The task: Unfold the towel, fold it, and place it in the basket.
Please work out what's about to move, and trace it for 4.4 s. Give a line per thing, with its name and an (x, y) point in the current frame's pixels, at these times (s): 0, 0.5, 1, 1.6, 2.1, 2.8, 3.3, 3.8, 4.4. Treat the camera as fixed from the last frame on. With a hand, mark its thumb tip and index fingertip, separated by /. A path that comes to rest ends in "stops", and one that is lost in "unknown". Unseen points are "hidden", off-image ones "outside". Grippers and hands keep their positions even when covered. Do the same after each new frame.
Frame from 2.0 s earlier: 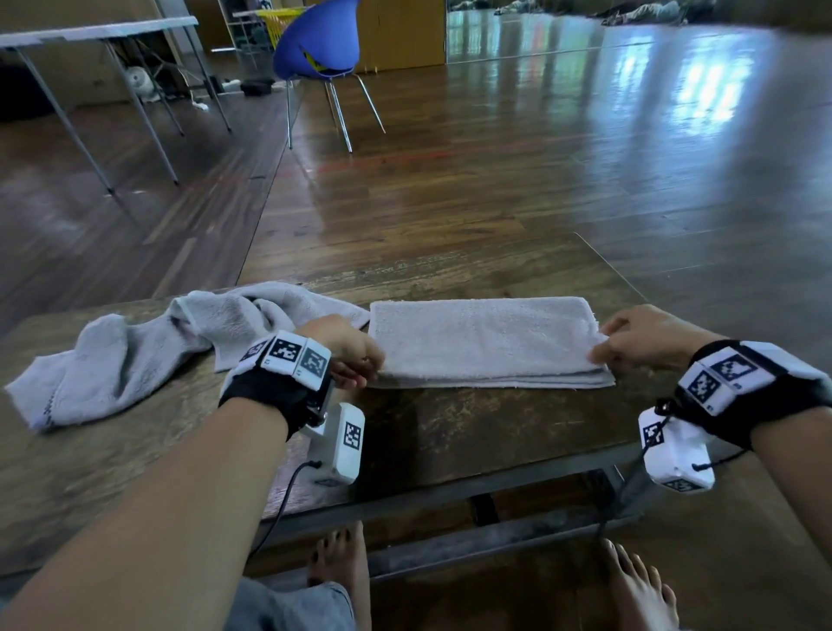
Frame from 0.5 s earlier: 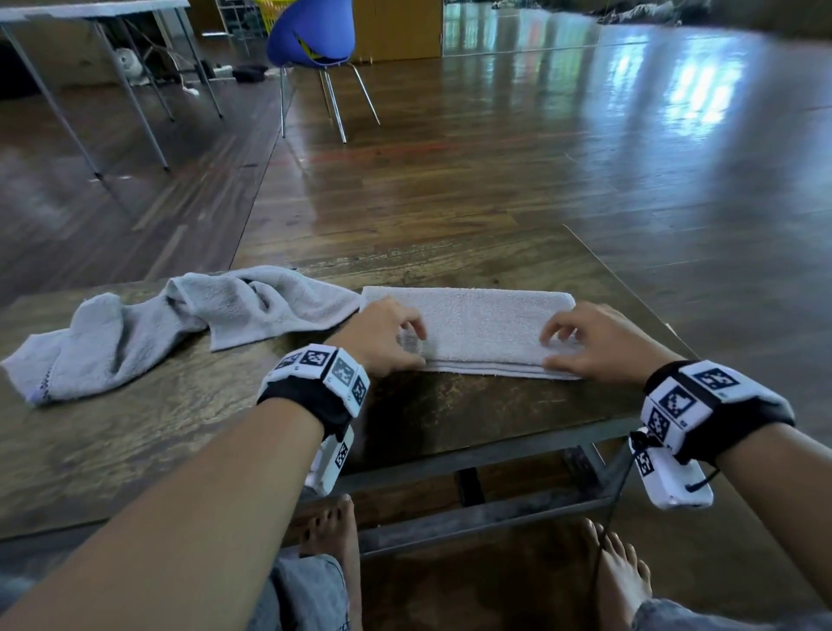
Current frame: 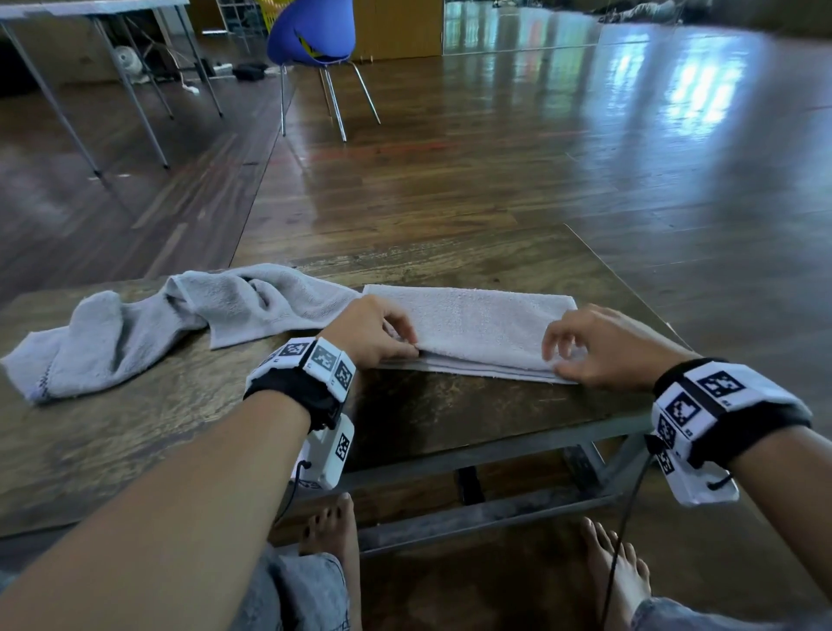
light grey towel with checkered stripe: (473, 332) (471, 333) (479, 366) (480, 372) (489, 373) (475, 372) (486, 355) (499, 331) (488, 368)
left hand: (415, 355)/(410, 347) (404, 363)/(410, 358) (457, 370)/(453, 349) (478, 404)/(464, 331) (458, 416)/(437, 327) (441, 370)/(420, 332) (415, 367)/(448, 377) (447, 333)/(436, 344) (462, 325)/(431, 343)
right hand: (548, 363)/(548, 357) (531, 383)/(529, 370) (493, 368)/(491, 349) (485, 395)/(485, 335) (521, 400)/(540, 327) (465, 384)/(480, 369) (565, 434)/(497, 363) (524, 375)/(528, 373) (519, 322)/(528, 335)

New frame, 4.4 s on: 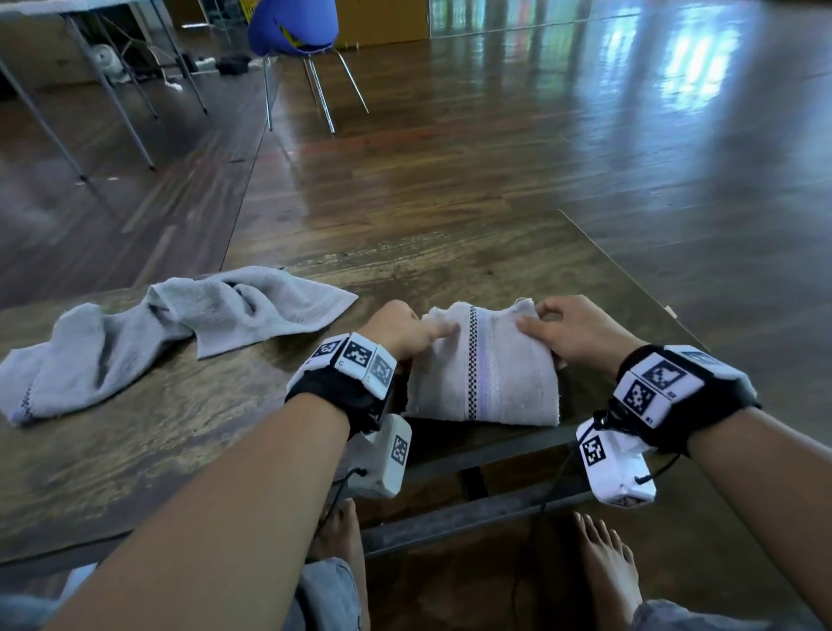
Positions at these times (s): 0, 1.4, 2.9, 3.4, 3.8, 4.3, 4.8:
light grey towel with checkered stripe: (484, 366) (483, 363) (480, 360) (481, 357) (487, 356) (471, 339) (428, 320)
left hand: (455, 323)/(424, 343) (437, 335)/(417, 341) (455, 343)/(446, 310) (443, 336)/(409, 310) (449, 328)/(437, 339) (453, 309)/(443, 301) (369, 256)/(347, 265)
right hand: (514, 317)/(523, 330) (518, 317)/(526, 301) (503, 340)/(516, 305) (515, 342)/(536, 308) (505, 330)/(534, 318) (497, 279)/(494, 315) (477, 250)/(508, 213)

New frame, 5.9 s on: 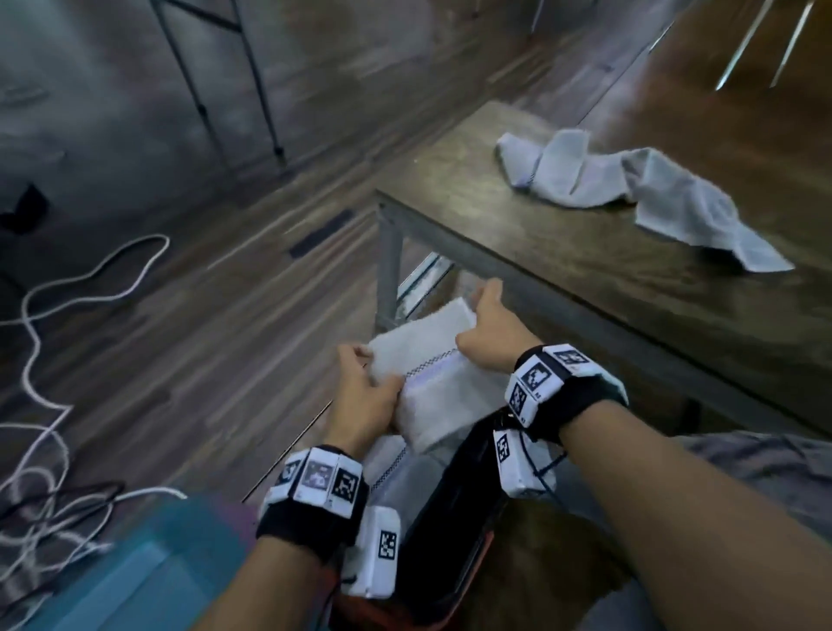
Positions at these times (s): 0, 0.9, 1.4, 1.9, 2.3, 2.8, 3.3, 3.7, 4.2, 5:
light grey towel with checkered stripe: (433, 373) (424, 423) (420, 420) (435, 415) (451, 409) (451, 409) (451, 409) (451, 409) hidden hidden
light grey towel with checkered stripe: (637, 189) (637, 189) (637, 189) (637, 189) (637, 189) (637, 189) (701, 177) outside outside outside
left hand: (398, 376)/(378, 359) (424, 450)/(414, 428) (432, 434)/(415, 410) (437, 449)/(421, 410) (441, 331)/(445, 322) (548, 204)/(553, 198) (735, 111)/(721, 129) outside outside outside
right hand: (464, 333)/(476, 296) (441, 418)/(429, 392) (422, 405)/(417, 378) (446, 420)/(455, 407) (458, 338)/(460, 347) (659, 204)/(649, 205) (740, 180)/(776, 130) outside outside outside

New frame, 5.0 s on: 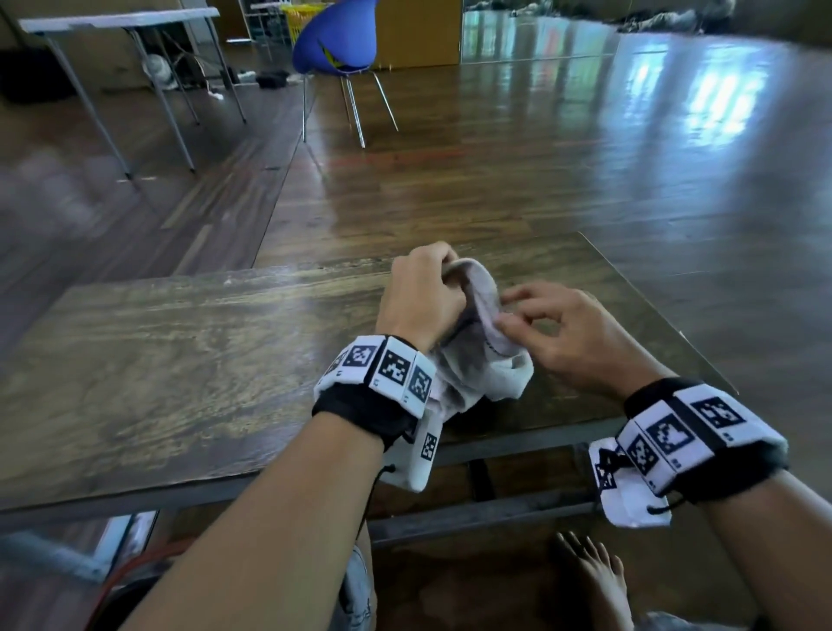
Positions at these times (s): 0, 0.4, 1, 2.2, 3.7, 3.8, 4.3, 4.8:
light grey towel with checkered stripe: (476, 349) (486, 344) (492, 327) (433, 334) (428, 404) (433, 389) (400, 164) (377, 177)
left hand: (447, 280)/(462, 282) (482, 266)/(487, 268) (463, 258)/(472, 266) (365, 234)/(362, 241) (411, 401)/(387, 398) (405, 367)/(387, 365) (290, 114)/(305, 110) (263, 108)/(265, 115)
right hand: (497, 322)/(515, 352) (486, 318)/(480, 298) (535, 269)/(542, 266) (534, 265)/(542, 280) (436, 386)/(449, 392) (443, 363)/(457, 372) (509, 109)/(511, 120) (476, 119)/(473, 120)

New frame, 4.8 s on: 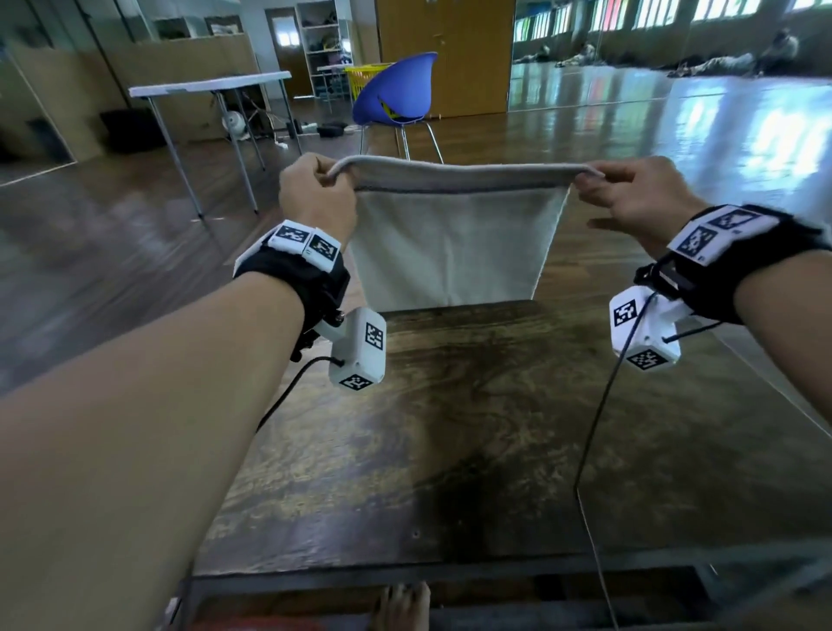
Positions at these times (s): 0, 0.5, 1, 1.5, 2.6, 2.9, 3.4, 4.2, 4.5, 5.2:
light grey towel with checkered stripe: (455, 237) (463, 327) (482, 402) (527, 427) (507, 469) (504, 481) (508, 469) (525, 486) (533, 483) (539, 480)
left hand: (344, 169)/(344, 176) (362, 338)/(339, 348) (306, 403)/(321, 405) (292, 392)/(298, 413) (395, 412)/(384, 424) (390, 424)/(377, 429) (408, 364)/(400, 355) (564, 380)/(556, 374) (570, 381)/(559, 382) (588, 370)/(572, 372)
right hand: (569, 178)/(566, 179) (592, 318)/(591, 329) (707, 384)/(703, 405) (777, 381)/(777, 419) (591, 400)/(588, 404) (587, 407)/(592, 413) (563, 381)/(568, 385) (574, 363)/(556, 373) (593, 363)/(591, 355) (584, 351)/(587, 350)

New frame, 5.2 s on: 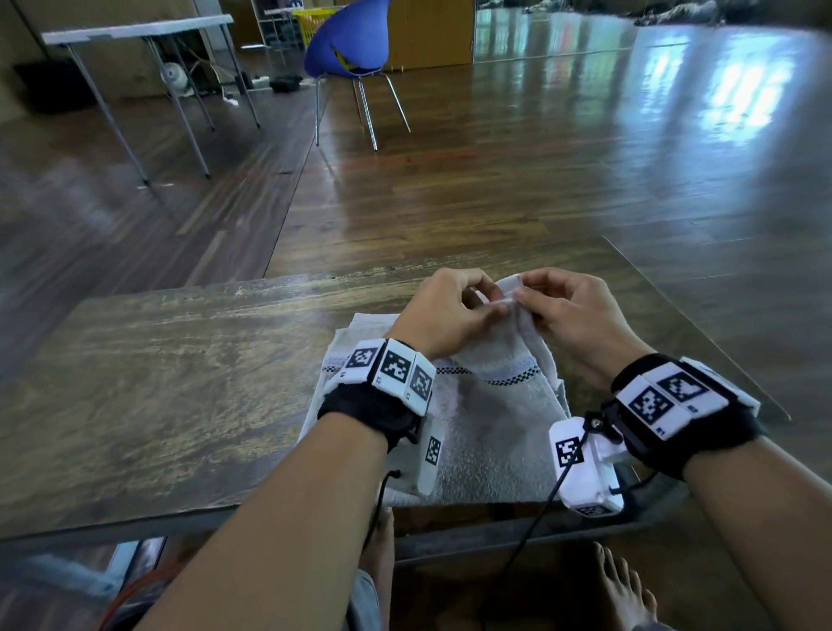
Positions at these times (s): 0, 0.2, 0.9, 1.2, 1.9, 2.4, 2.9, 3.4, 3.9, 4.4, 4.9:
light grey towel with checkered stripe: (471, 406) (471, 402) (471, 403) (469, 403) (469, 406) (497, 396) (496, 396) (497, 396) (494, 302) (490, 309) (502, 388)
left hand: (511, 305)/(499, 309) (512, 294)/(504, 298) (500, 281)/(491, 282) (502, 284)/(497, 285) (502, 317)/(486, 325) (425, 320)/(417, 320) (405, 327)/(394, 309) (403, 327)/(389, 322) (385, 226)/(379, 228) (384, 334)/(366, 333) (374, 368)/(370, 375)
right hand: (511, 290)/(513, 288) (520, 286)/(522, 281) (508, 286)/(500, 289) (494, 287)/(498, 291) (506, 288)/(501, 291) (613, 276)/(609, 275) (605, 278)/(605, 284) (613, 279)/(612, 286) (631, 201)/(630, 211) (630, 285)/(627, 293) (594, 326)/(603, 338)

